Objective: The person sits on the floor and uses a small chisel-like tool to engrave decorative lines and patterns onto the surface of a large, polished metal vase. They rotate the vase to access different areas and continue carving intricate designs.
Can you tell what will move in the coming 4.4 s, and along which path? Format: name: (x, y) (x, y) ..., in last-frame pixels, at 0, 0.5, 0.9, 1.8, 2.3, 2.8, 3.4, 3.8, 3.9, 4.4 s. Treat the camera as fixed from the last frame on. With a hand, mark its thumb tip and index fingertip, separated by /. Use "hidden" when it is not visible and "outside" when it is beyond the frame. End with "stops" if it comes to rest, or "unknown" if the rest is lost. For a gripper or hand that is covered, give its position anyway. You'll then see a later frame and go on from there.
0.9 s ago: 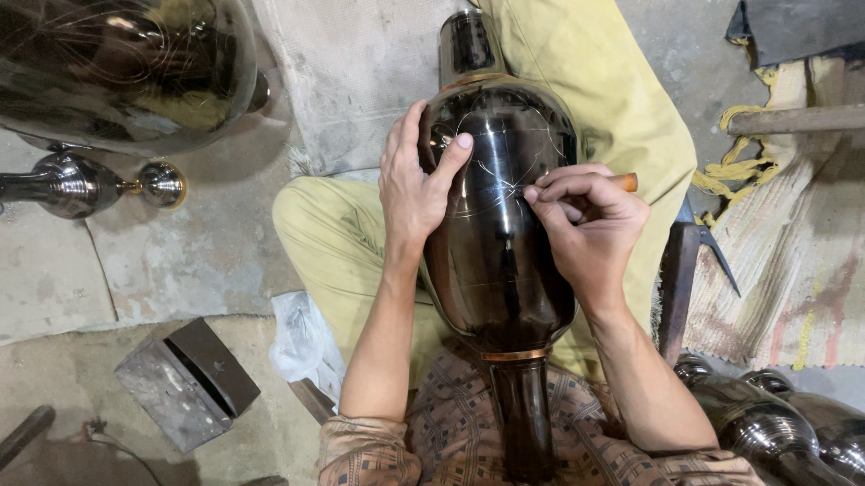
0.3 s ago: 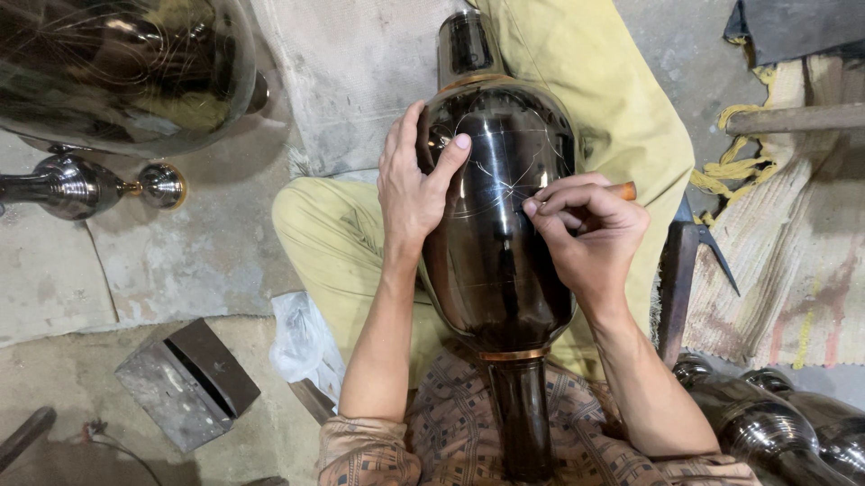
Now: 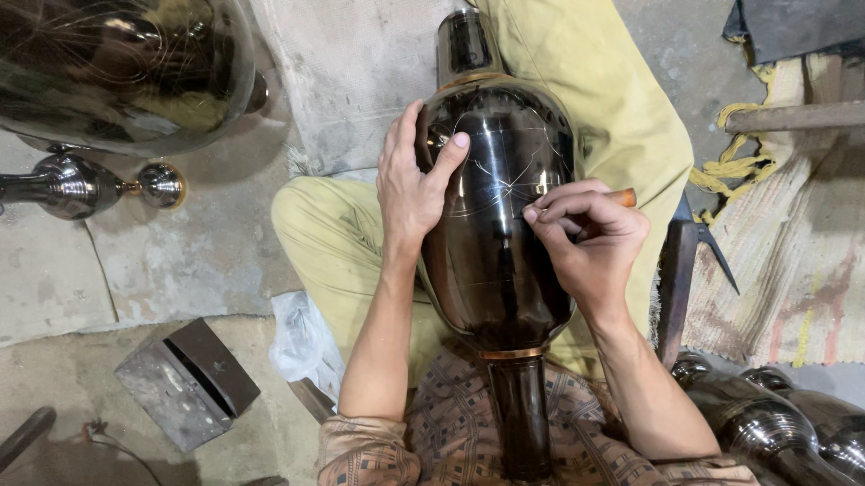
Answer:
small engraving chisel with orange handle: (582, 204) (584, 209) (583, 217) (583, 231) (583, 243) (583, 253) (588, 257) (614, 258) (617, 258) (647, 231)
left hand: (465, 138)/(415, 102) (465, 138)/(414, 102) (463, 137)/(414, 100) (462, 136)/(413, 99) (461, 134)/(412, 98) (461, 133)/(412, 98) (442, 136)/(409, 100) (387, 145)/(410, 130) (393, 141)/(416, 129) (435, 128)/(400, 105)
right hand: (532, 210)/(545, 217) (532, 213)/(544, 218) (533, 220)/(545, 226) (535, 236)/(547, 243) (537, 247)/(548, 255) (536, 258)/(546, 268) (546, 269)/(557, 271) (586, 247)/(597, 219) (592, 246)/(596, 225) (600, 235)/(615, 202)

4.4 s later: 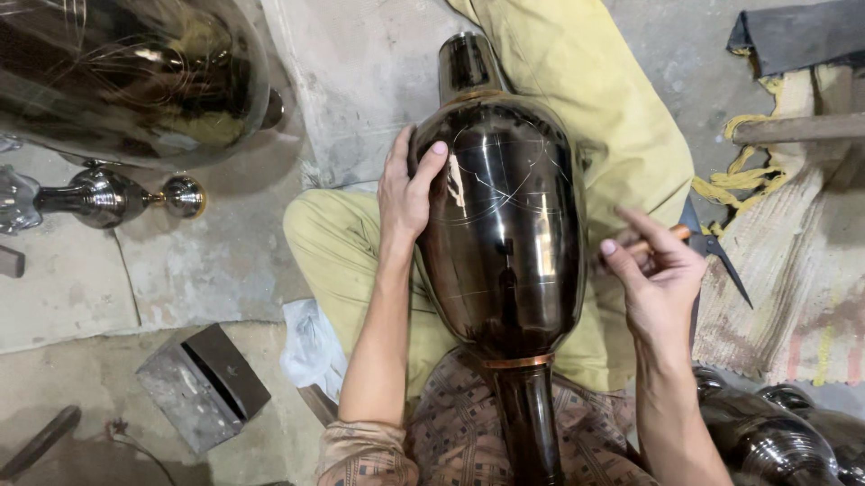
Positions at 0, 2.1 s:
small engraving chisel with orange handle: (646, 244) (571, 194)
right hand: (600, 249)/(614, 217) (527, 198)/(537, 199)

